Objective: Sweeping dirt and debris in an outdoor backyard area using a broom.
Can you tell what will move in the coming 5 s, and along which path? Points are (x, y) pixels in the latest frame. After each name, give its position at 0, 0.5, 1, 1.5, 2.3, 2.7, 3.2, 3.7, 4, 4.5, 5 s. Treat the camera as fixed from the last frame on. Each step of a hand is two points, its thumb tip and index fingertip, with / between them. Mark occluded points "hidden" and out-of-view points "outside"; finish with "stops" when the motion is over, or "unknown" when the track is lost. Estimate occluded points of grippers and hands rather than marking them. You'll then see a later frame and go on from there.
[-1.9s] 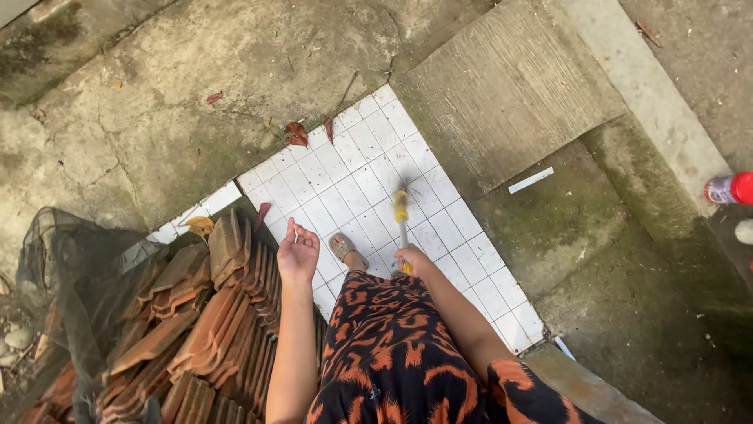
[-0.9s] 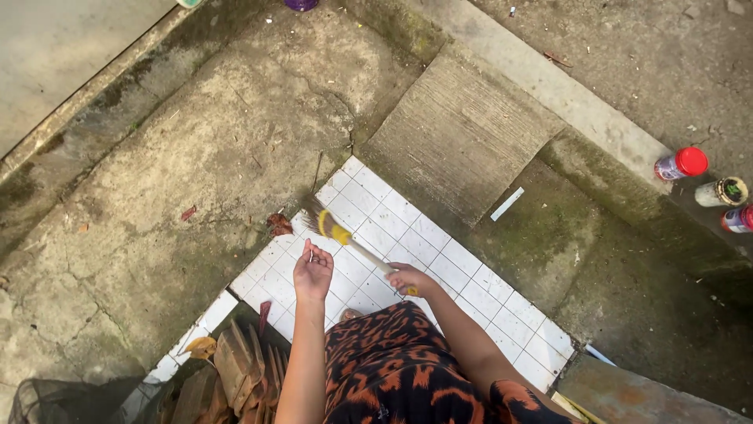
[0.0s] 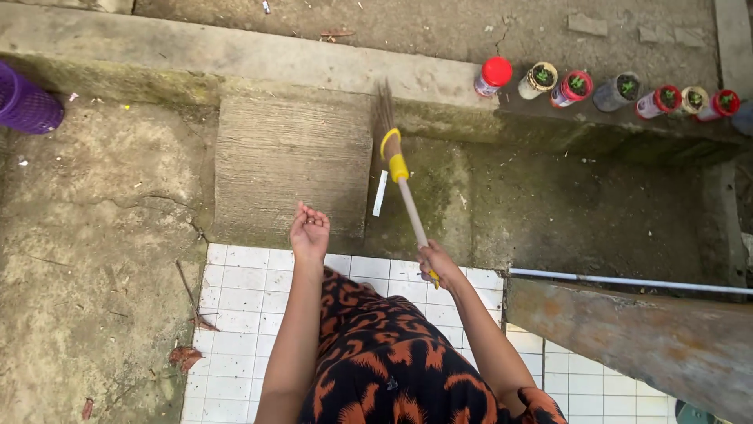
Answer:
stick broom with yellow collar: (401, 179) (414, 87) (450, 5) outside outside outside outside outside outside outside outside
left hand: (303, 213)/(299, 201) (315, 95)/(314, 88) (310, 1)/outside outside outside outside outside outside outside outside outside
right hand: (418, 247)/(416, 245) (429, 150)/(429, 151) (445, 46)/(446, 51) (367, 8)/(371, 13) outside outside outside outside outside outside outside

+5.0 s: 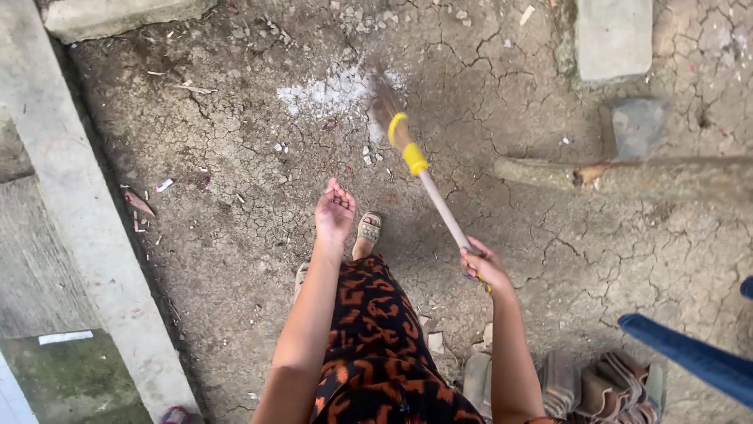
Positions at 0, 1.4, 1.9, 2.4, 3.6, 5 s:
stick broom with yellow collar: (420, 170) outside outside outside outside (428, 18)
left hand: (332, 189)/(334, 177) (422, 6)/outside outside outside (363, 61)/(357, 49) (343, 106)/(334, 97)
right hand: (461, 251)/(464, 237) (600, 51)/(595, 48) (611, 28)/(601, 29) (542, 48)/(539, 44) (521, 33)/(526, 23) (486, 53)/(483, 42)

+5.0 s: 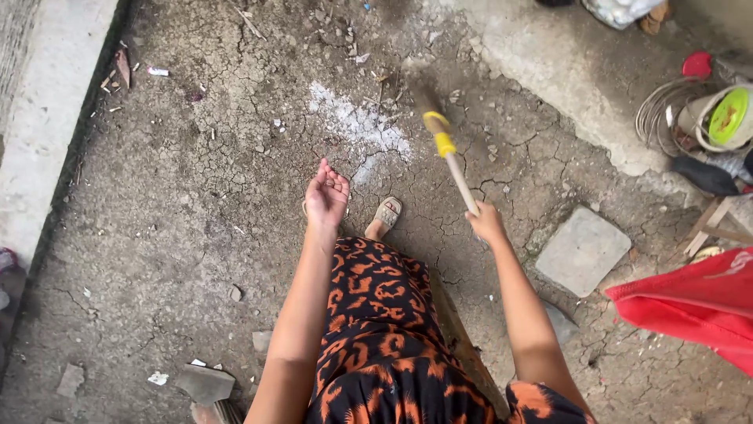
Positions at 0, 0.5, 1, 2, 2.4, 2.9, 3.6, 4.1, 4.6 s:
stick broom with yellow collar: (448, 153) (403, 147) (414, 174) (251, 180) (313, 107) (230, 109) (184, 57) (220, 16) (190, 2)
left hand: (322, 171)/(323, 157) (297, 172)/(298, 159) (260, 163)/(263, 148) (160, 185)/(160, 172) (137, 192)/(135, 179) (126, 187)/(123, 174) (95, 134)/(88, 124) (111, 100)/(104, 91) (91, 119)/(85, 113)
right hand: (465, 214)/(471, 203) (404, 194)/(409, 183) (403, 228)/(409, 221) (270, 227)/(273, 216) (318, 172)/(323, 165) (289, 163)/(292, 144) (255, 100)/(252, 85) (285, 35)/(277, 26) (236, 28)/(238, 28)

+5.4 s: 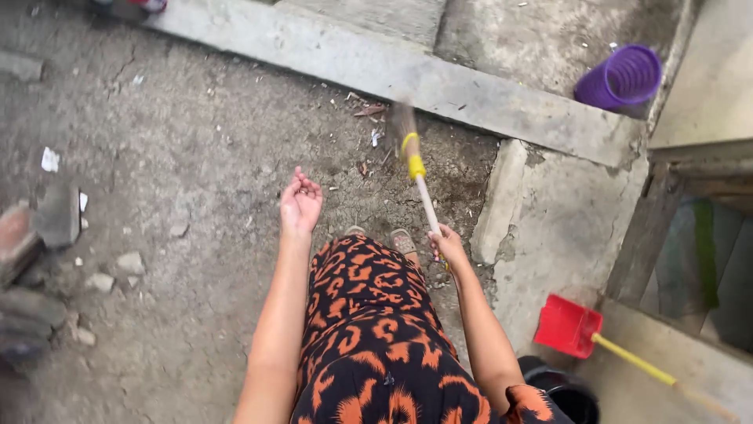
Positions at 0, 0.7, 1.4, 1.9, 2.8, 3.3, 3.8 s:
stick broom with yellow collar: (419, 175) (359, 157) (410, 170) (345, 262) (390, 185) (411, 143) (264, 139)
dry reddish-brown leaf: (369, 111) (369, 111) (369, 111) (369, 111) (369, 111) (377, 62) (367, 53)
left hand: (299, 181)/(298, 168) (299, 275)/(291, 263) (285, 315)/(276, 305) (288, 290)/(280, 280) (284, 267)/(277, 257) (252, 278)/(246, 270) (197, 197)/(192, 187)
right hand: (429, 233)/(428, 226) (391, 204)/(390, 206) (443, 190)/(443, 190) (391, 264)/(393, 260) (435, 193)/(431, 191) (445, 172)/(446, 176) (304, 172)/(307, 170)

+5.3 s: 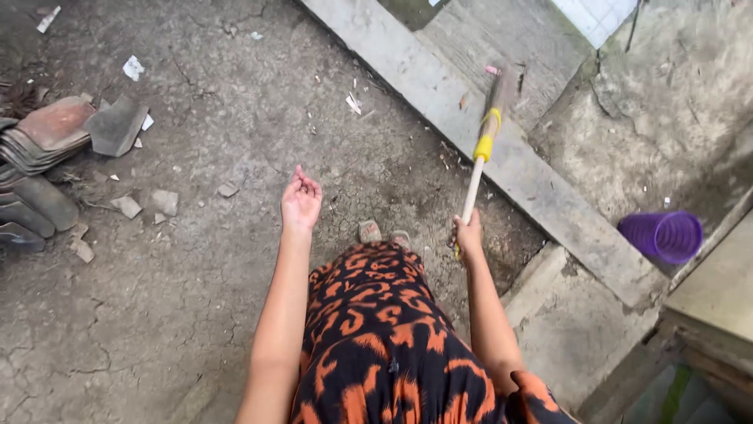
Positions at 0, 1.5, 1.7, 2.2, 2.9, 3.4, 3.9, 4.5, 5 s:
stick broom with yellow collar: (480, 159) (381, 154) (357, 153) (445, 177) (478, 205) (488, 219) (487, 245) (448, 198) (437, 208)
left hand: (299, 179)/(297, 167) (258, 211)/(252, 200) (260, 204)/(256, 194) (262, 180)/(259, 168) (285, 174)/(283, 162) (318, 177)/(317, 163) (360, 184)/(361, 169) (348, 190)/(349, 176) (343, 180)/(344, 167)
right hand: (454, 217)/(463, 212) (361, 173)/(362, 174) (345, 198)/(349, 197) (420, 211)/(426, 212) (457, 255)/(461, 248) (479, 259)/(479, 256) (472, 291)/(472, 291) (442, 226)/(442, 229) (445, 257)/(443, 254)

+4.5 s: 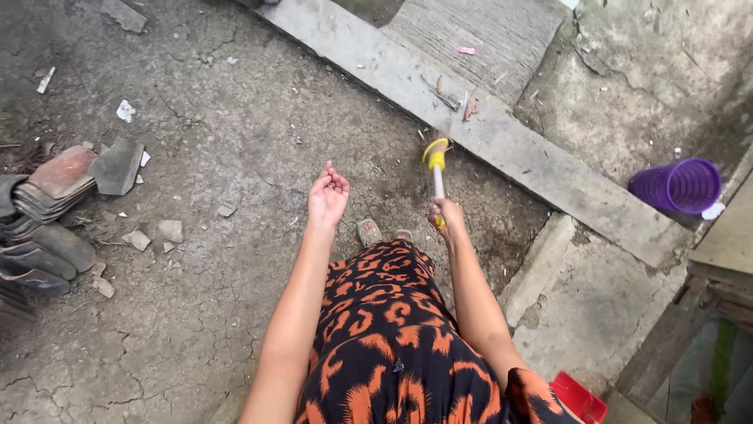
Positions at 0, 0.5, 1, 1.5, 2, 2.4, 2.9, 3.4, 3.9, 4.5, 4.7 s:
stick broom with yellow collar: (437, 167) (426, 180) (464, 194) (505, 194) (501, 207) (475, 207) (472, 145) (559, 147) (497, 101) (540, 70) (421, 50)
left hand: (330, 174)/(328, 160) (324, 165)/(322, 152) (327, 168)/(325, 156) (324, 166)/(323, 154) (341, 165)/(340, 151) (355, 153)/(355, 138) (366, 153)/(364, 141) (401, 103)/(398, 91) (430, 109)/(425, 98) (356, 99)/(350, 90) (346, 80)/(341, 70)
right hand: (435, 196)/(435, 200) (443, 227)/(440, 225) (472, 253)/(476, 242) (502, 262)/(514, 250) (498, 267)/(511, 258) (486, 249)/(489, 247) (471, 224)/(474, 217) (572, 189)/(572, 190) (519, 159)/(517, 159) (517, 143)/(524, 138) (449, 113)/(449, 112)

